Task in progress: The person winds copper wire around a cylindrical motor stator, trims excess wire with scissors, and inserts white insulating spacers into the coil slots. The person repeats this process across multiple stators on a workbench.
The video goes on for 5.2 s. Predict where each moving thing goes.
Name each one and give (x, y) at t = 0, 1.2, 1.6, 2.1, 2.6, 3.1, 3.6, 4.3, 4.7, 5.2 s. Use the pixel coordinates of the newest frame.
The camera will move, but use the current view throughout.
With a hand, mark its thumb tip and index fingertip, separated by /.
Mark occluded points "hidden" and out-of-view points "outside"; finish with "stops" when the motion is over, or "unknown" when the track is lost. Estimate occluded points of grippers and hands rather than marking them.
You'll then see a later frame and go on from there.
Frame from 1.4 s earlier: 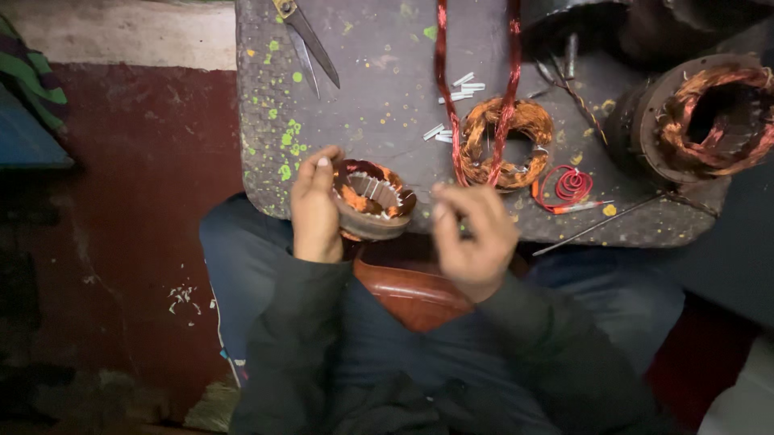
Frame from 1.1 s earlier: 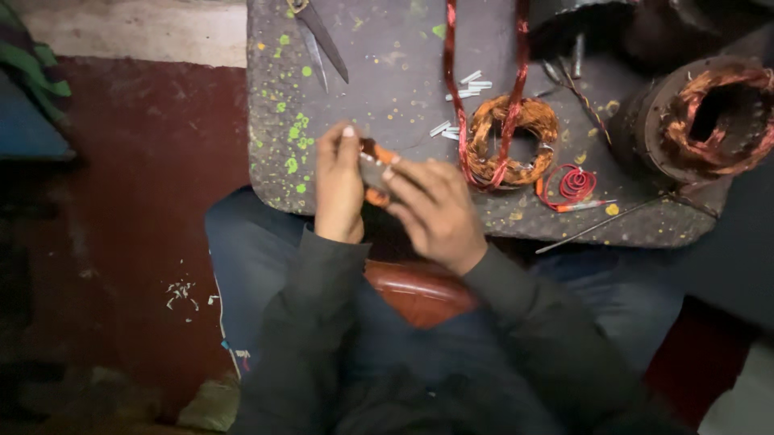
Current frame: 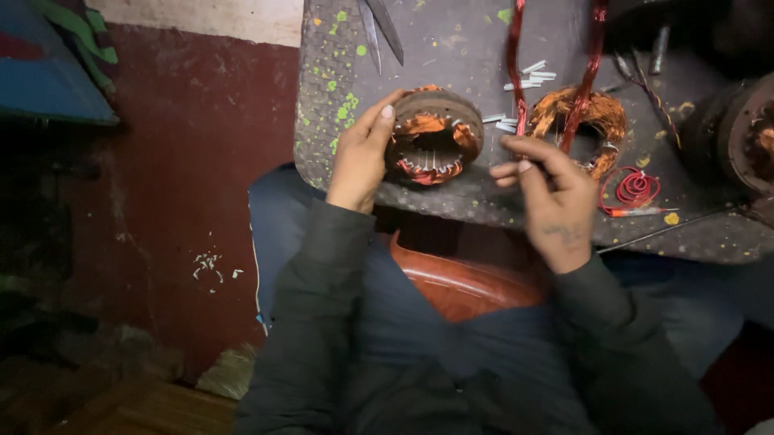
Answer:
small copper-wound stator: (433, 137) (442, 148) (441, 148) (447, 143) (471, 156) (479, 146) (483, 145) (460, 162) stops
left hand: (389, 109)/(400, 94) (389, 134)/(402, 117) (388, 135)/(400, 118) (421, 148)/(420, 119) (458, 162)/(458, 128) (470, 145)/(471, 111) (471, 147)/(472, 112) (404, 153)/(409, 127) (428, 169)/(422, 162) (416, 162)/(415, 150)
right hand: (526, 162)/(511, 141) (485, 191)/(489, 148) (484, 192)/(488, 149) (489, 189)/(495, 155) (489, 205)/(492, 191) (475, 182)/(482, 174) (477, 184)/(489, 188) (477, 178)/(494, 142) (478, 180)/(498, 137) (466, 182)/(491, 141)

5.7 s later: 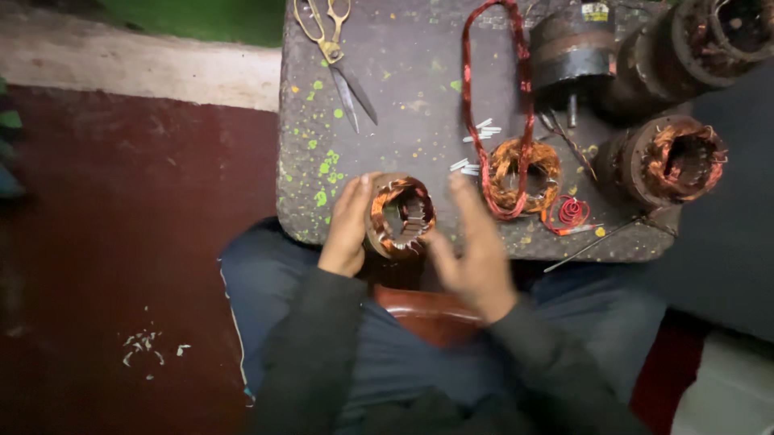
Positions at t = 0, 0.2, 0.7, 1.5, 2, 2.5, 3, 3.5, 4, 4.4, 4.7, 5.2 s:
small copper-wound stator: (400, 216) (394, 214) (396, 208) (400, 206) (403, 208) (414, 215) (419, 215) (417, 213) (424, 217) stops
gold-handled scissors: (335, 60) (335, 60) (335, 60) (408, 50) (472, 243) (521, 392) (537, 375) (498, 289) (539, 280) (538, 278) (554, 285) (522, 270)
left hand: (362, 179)/(381, 174) (362, 170)/(383, 175) (369, 163)/(382, 170) (377, 161)/(390, 165) (377, 163)/(391, 169) (412, 201)/(407, 166) (424, 211)/(399, 156) (416, 205)/(386, 152) (421, 199)/(392, 151) (422, 201)/(400, 154) (422, 201)/(404, 155) (424, 200)/(408, 156)
right hand: (431, 233)/(459, 181) (499, 166)/(527, 107) outside (415, 81)/(419, 57) outside (521, 434)/(521, 378) (517, 372)/(525, 352) (497, 299)/(489, 284) (491, 272)/(467, 231) (486, 270)/(451, 230) (499, 276)/(470, 241) (462, 242)/(485, 249)

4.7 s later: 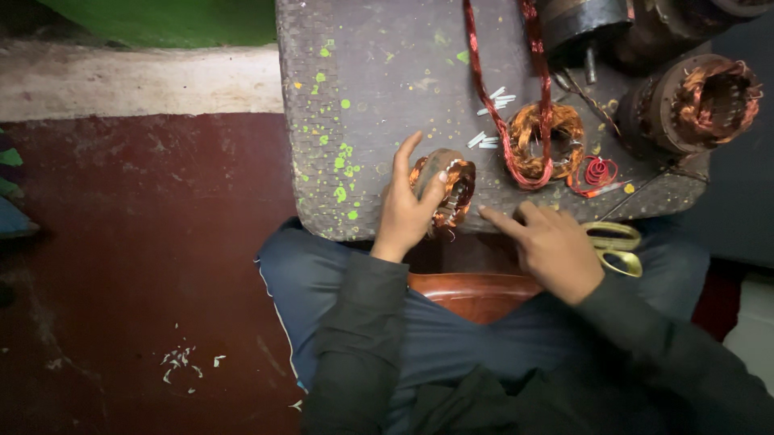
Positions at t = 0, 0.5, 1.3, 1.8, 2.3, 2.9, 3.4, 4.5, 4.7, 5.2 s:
gold-handled scissors: (580, 240) (545, 231) (550, 228) (555, 219) (551, 221) (542, 229) (535, 230) (537, 230) (532, 234) (549, 243)
right hand: (523, 240)/(489, 210) (481, 212)/(503, 216) (482, 214)/(502, 218) (483, 215)/(503, 215) (482, 215)/(498, 215) (479, 219)/(501, 220) (477, 219)/(496, 221) (479, 220)/(501, 220) (476, 220)/(498, 219) (497, 226)/(519, 229)

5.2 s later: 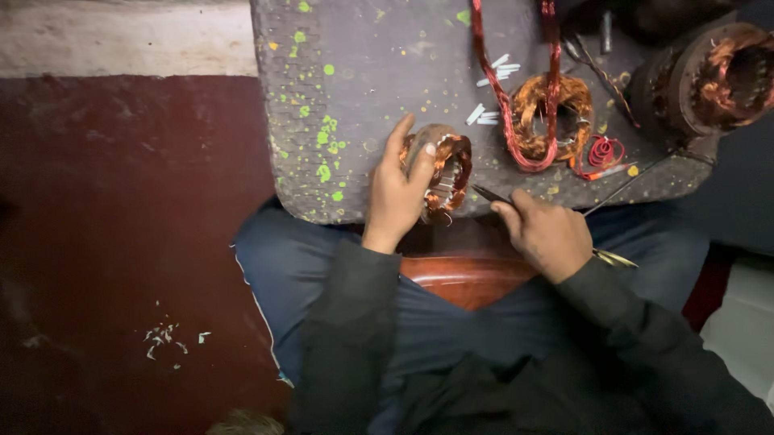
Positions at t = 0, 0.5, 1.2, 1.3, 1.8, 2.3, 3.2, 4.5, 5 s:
gold-handled scissors: (551, 226) (541, 227) (539, 230) (542, 232) (537, 226) (542, 231) (561, 67) (396, 29) (396, 29)
right hand: (497, 207)/(520, 211) (478, 205)/(501, 207) (478, 206)/(501, 209) (479, 209)/(502, 211) (478, 205)/(499, 207) (480, 210)/(503, 214) (501, 52)/(518, 35) (529, 177)/(527, 167) (465, 196)/(463, 179)

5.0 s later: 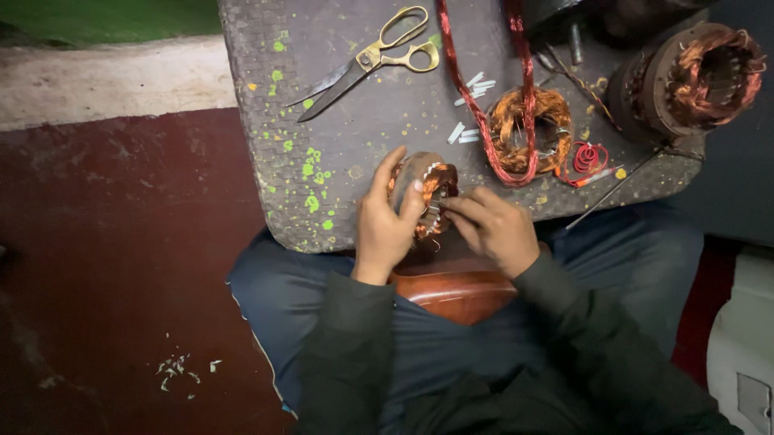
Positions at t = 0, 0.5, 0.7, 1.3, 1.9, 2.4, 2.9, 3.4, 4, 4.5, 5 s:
left hand: (416, 184)/(400, 148) (420, 187)/(405, 149) (419, 186)/(404, 150) (416, 190)/(403, 150) (417, 200)/(400, 190) (420, 204)/(405, 202) (438, 209)/(414, 203) (431, 207)/(408, 206) (435, 209)/(404, 202) (447, 211)/(403, 182) (437, 205)/(396, 174)
right hand: (451, 216)/(446, 201) (478, 219)/(452, 210) (479, 219)/(451, 211) (480, 231)/(445, 214) (452, 219)/(447, 204) (456, 219)/(447, 209) (451, 206)/(452, 182) (459, 211)/(474, 187) (445, 223)/(452, 214) (449, 218)/(451, 202) (448, 221)/(450, 210)

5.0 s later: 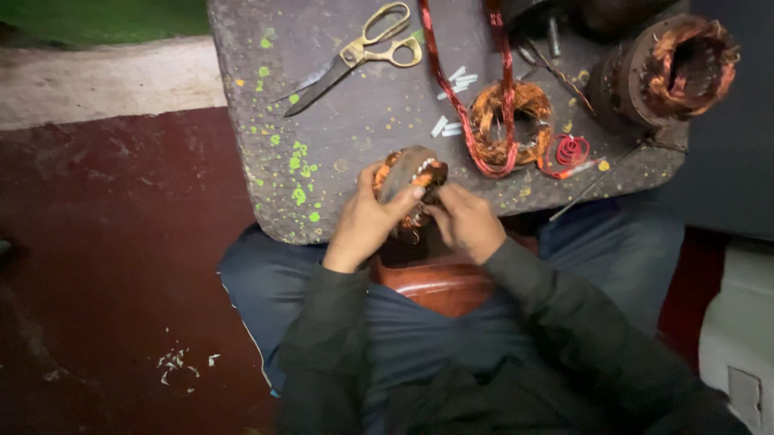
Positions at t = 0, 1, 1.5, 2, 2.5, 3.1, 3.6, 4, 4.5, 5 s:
left hand: (417, 192)/(380, 164) (431, 199)/(382, 159) (429, 194)/(397, 155) (435, 199)/(389, 169) (431, 198)/(397, 156) (442, 198)/(396, 157) (436, 193)/(384, 141) (439, 202)/(398, 154) (436, 198)/(396, 154) (429, 188)/(380, 145)
right hand: (432, 209)/(433, 198) (428, 211)/(429, 192) (428, 209)/(428, 190) (432, 212)/(434, 195) (428, 209)/(432, 196) (431, 218)/(432, 201) (432, 209)/(437, 191) (433, 216)/(434, 197) (433, 211)/(433, 193) (452, 200)/(447, 191)

